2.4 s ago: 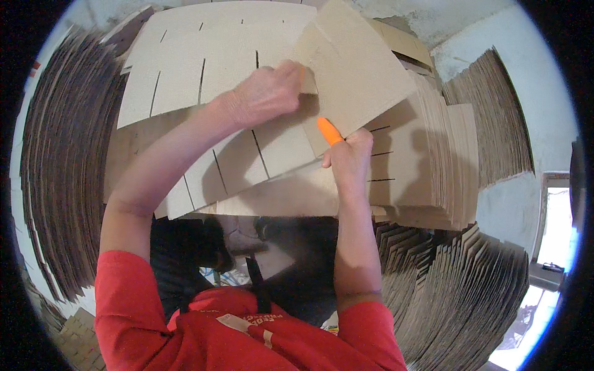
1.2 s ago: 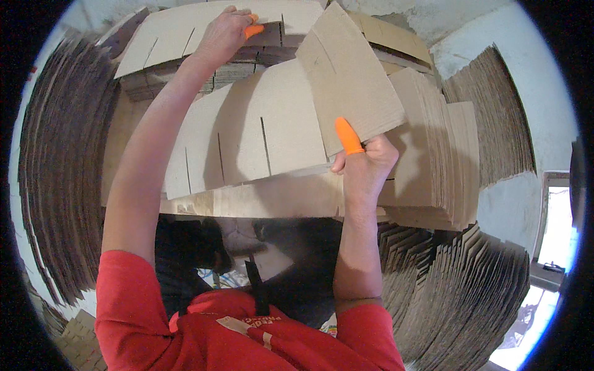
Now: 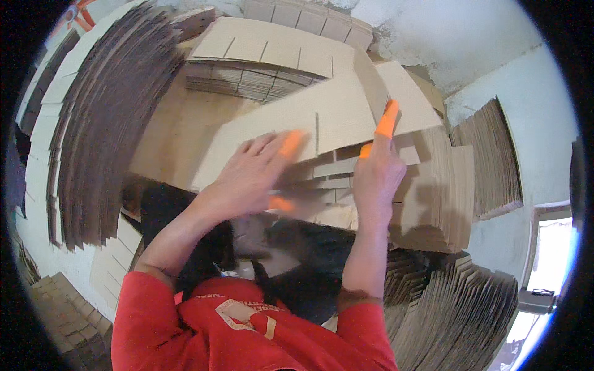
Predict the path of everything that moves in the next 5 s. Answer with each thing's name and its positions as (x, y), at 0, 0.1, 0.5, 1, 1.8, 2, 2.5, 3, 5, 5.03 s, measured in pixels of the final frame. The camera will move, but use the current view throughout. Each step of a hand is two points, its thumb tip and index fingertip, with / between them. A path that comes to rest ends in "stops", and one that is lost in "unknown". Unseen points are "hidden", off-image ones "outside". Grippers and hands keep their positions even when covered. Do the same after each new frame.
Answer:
cardboard divider grid: (306, 130) (299, 145) (288, 156) (264, 144) (264, 144) (264, 144) (264, 144) (251, 133) (236, 144) (235, 144)
short slotted cardboard sheet: hidden hidden hidden (411, 174) (411, 174) (409, 172) (411, 165) (404, 126) (335, 135) (334, 135)
left hand: (277, 195)/(293, 139) (251, 204)/(265, 149) (202, 168)/(212, 144) (144, 185)/(107, 169) (127, 141)/(141, 127) (127, 139)/(137, 126) (121, 171)/(124, 157) (249, 181)/(251, 162) (248, 110)/(247, 103) (247, 112)/(246, 105)
right hand: (375, 149)/(396, 103) (378, 136)/(388, 103) (353, 106)/(355, 102) (298, 203)/(317, 168) (385, 188)/(397, 168) (424, 179)/(436, 173) (435, 181)/(443, 181) (453, 144)/(476, 111) (377, 152)/(395, 113) (376, 152)/(394, 113)

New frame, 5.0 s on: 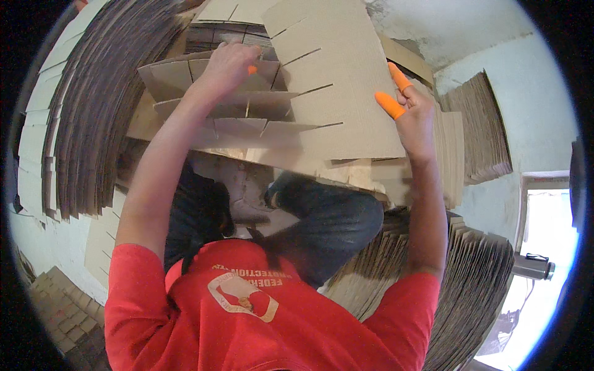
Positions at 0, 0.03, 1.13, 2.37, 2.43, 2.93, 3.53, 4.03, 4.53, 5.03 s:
cardboard divider grid: (237, 102) (236, 102) (236, 100) (264, 97) (264, 97) (264, 97) (228, 85) (225, 85) (219, 83) (216, 81)
short slotted cardboard sheet: (339, 83) (338, 83) (308, 91) (299, 105) stops
short slotted cardboard sheet: hidden hidden (407, 131) (403, 126) (407, 127) (460, 74) (308, 66) (286, 66) (276, 72) (271, 66)
left hand: (255, 65)/(254, 58) (253, 66)/(252, 61) (239, 47)/(237, 44) (175, 120)/(175, 102) (176, 122)/(175, 104) (187, 123)/(183, 100) (237, 125)/(236, 119) (242, 122)/(241, 115) (244, 123)/(242, 116) (236, 123)/(239, 120)
right hand: (377, 99)/(392, 67) (377, 99)/(392, 66) (339, 101)/(340, 64) (429, 151)/(436, 151) (430, 151)/(437, 152) (467, 123)/(479, 117) (363, 80)/(375, 42) (333, 77)/(340, 37) (326, 90)/(333, 53) (322, 93)/(328, 54)

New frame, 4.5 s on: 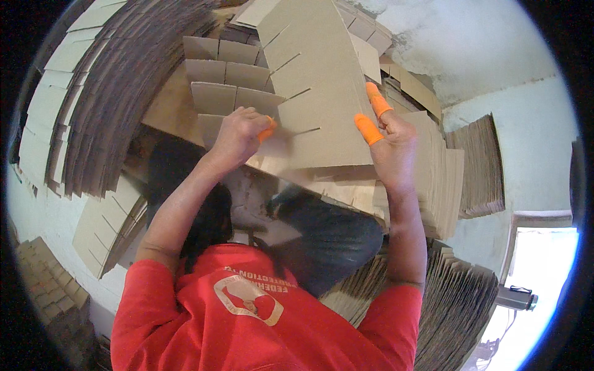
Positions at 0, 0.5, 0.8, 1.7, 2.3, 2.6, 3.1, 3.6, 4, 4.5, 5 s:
cardboard divider grid: (246, 88) (245, 86) (249, 90) (299, 112) (239, 101) (235, 102) (242, 107) (284, 101) (289, 100) (283, 106) (284, 106)
short slotted cardboard sheet: (316, 93) (312, 86) (295, 94) (282, 109) hidden hidden hidden hidden hidden hidden hidden
short slotted cardboard sheet: hidden (409, 162) (409, 162) (414, 156) (311, 80) (278, 79) (256, 83) (243, 87) (249, 84) (247, 89) (243, 90)
left hand: (269, 132)/(269, 126) (262, 131)/(266, 129) (263, 133)/(266, 131) (214, 126)/(217, 100) (223, 126)/(222, 117) (224, 125)/(226, 118) (228, 123)/(227, 116) (232, 118)/(233, 113) (230, 115)/(232, 108) (194, 57)/(193, 51) (191, 66)/(192, 61)
right hand: (358, 118)/(370, 86) (353, 120)/(365, 85) (328, 124)/(332, 93) (432, 182)/(444, 182) (373, 119)/(394, 79) (335, 101)/(353, 55) (308, 101)/(313, 54) (274, 116)/(275, 82) (278, 119)/(274, 102) (289, 141)/(284, 105) (280, 129)/(277, 102)

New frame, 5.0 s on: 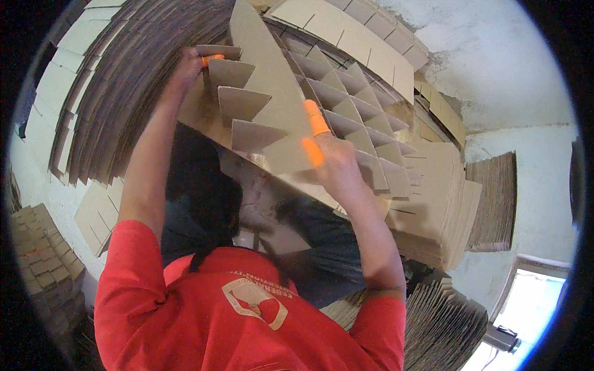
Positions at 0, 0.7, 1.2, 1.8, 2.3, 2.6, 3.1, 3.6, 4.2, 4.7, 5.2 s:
cardboard divider grid: (311, 116) (306, 115) (301, 115) (296, 109) (307, 115) (293, 101) outside (75, 33) (93, 11) hidden hidden
short slotted cardboard sheet: (274, 102) (274, 103) (273, 98) (270, 117) hidden hidden hidden hidden hidden hidden hidden
short slotted cardboard sheet: hidden hidden hidden (431, 195) (431, 195) (431, 195) (431, 195) (422, 190) (427, 191) (481, 172) (456, 134)
long slotted cardboard strip: hidden hidden hidden hidden (346, 38) (346, 38) (346, 38) (346, 38) (346, 38) (346, 38) (334, 36)
left hand: (218, 57)/(220, 52) (203, 71)/(211, 72) (216, 79)/(219, 71) (218, 78)/(220, 65) (267, 146)/(301, 96) (286, 90)/(306, 72) outside (101, 24)/(103, 16) (167, 2)/outside (308, 60)/(312, 41) (364, 71)/(373, 61)
right hand: (306, 145)/(308, 116) (305, 166)/(309, 135) (292, 109)/(308, 75) (278, 92)/(282, 88) (374, 112)/(383, 107) (346, 152)/(352, 131) (454, 188)/(468, 172) (433, 213)/(440, 210) (444, 209)/(447, 210) (459, 210)/(462, 208) (451, 174)/(446, 178)

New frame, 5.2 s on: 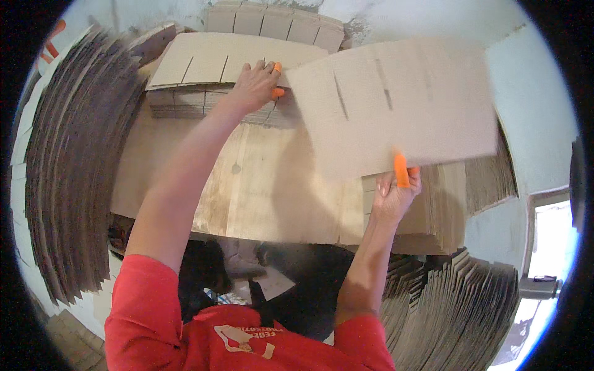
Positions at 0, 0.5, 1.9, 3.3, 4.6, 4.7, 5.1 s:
short slotted cardboard sheet: (394, 107) (373, 122) (374, 116) (367, 117) (353, 123) (353, 124) (360, 124)
long slotted cardboard strip: (232, 60) (246, 60) (243, 160) (252, 211) hidden hidden hidden
long slotted cardboard strip: hidden hidden (247, 61) (232, 132) (263, 170) stops
long slotted cardboard strip: hidden hidden hidden (242, 56) (241, 64) (241, 64) (245, 76)
left hand: (269, 84)/(274, 68) (268, 70)/(269, 65) (287, 196)/(294, 171) (281, 156)/(285, 141) (272, 85)/(273, 81) (271, 84)/(272, 80) (281, 101)/(282, 94)
right hand: (408, 158)/(404, 166) (375, 165)/(378, 178) (346, 172)/(342, 170) (342, 175)/(341, 178) (347, 177)/(345, 181) (347, 178)/(344, 181) (338, 165)/(348, 179)

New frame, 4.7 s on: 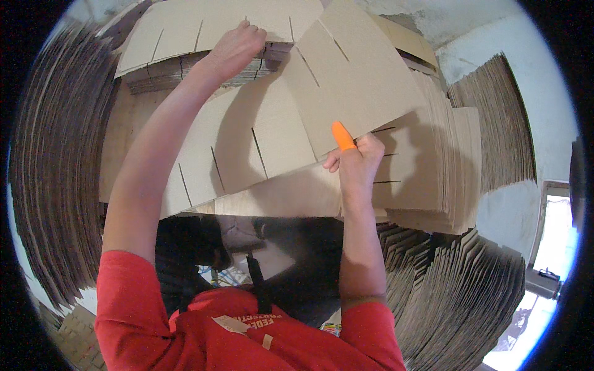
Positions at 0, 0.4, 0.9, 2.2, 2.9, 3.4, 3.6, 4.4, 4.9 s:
short slotted cardboard sheet: (353, 83) (361, 83) (364, 89) hidden (361, 85) (349, 78) (354, 81) (335, 77) (337, 163)
long slotted cardboard strip: hidden hidden hidden hidden hidden hidden hidden (233, 203) (240, 190)
long slotted cardboard strip: (241, 144) (239, 146) (246, 185) hidden hidden hidden hidden hidden (238, 161)
long slotted cardboard strip: (218, 26) (220, 37) (216, 102) (234, 176) (255, 132) (258, 131) (260, 132) (248, 137) (238, 142)
long slotted cardboard strip: hidden hidden hidden hidden (217, 24) (221, 22) (236, 31) (228, 102) (233, 119)
left hand: (255, 44)/(256, 39) (265, 61)/(266, 53) (283, 149)/(294, 133) (206, 269)/(205, 266) (263, 54)/(265, 22) (253, 30)/(264, 14) (269, 44)/(287, 20) (252, 188)/(266, 109) (151, 169)/(154, 146)
right hand: (346, 147)/(344, 150) (336, 133)/(348, 149) (352, 133)/(355, 144) (367, 120)/(360, 118) (347, 137)/(354, 132) (345, 140)/(344, 142) (339, 142)/(344, 150) (337, 135)/(368, 79) (334, 73)/(323, 57)

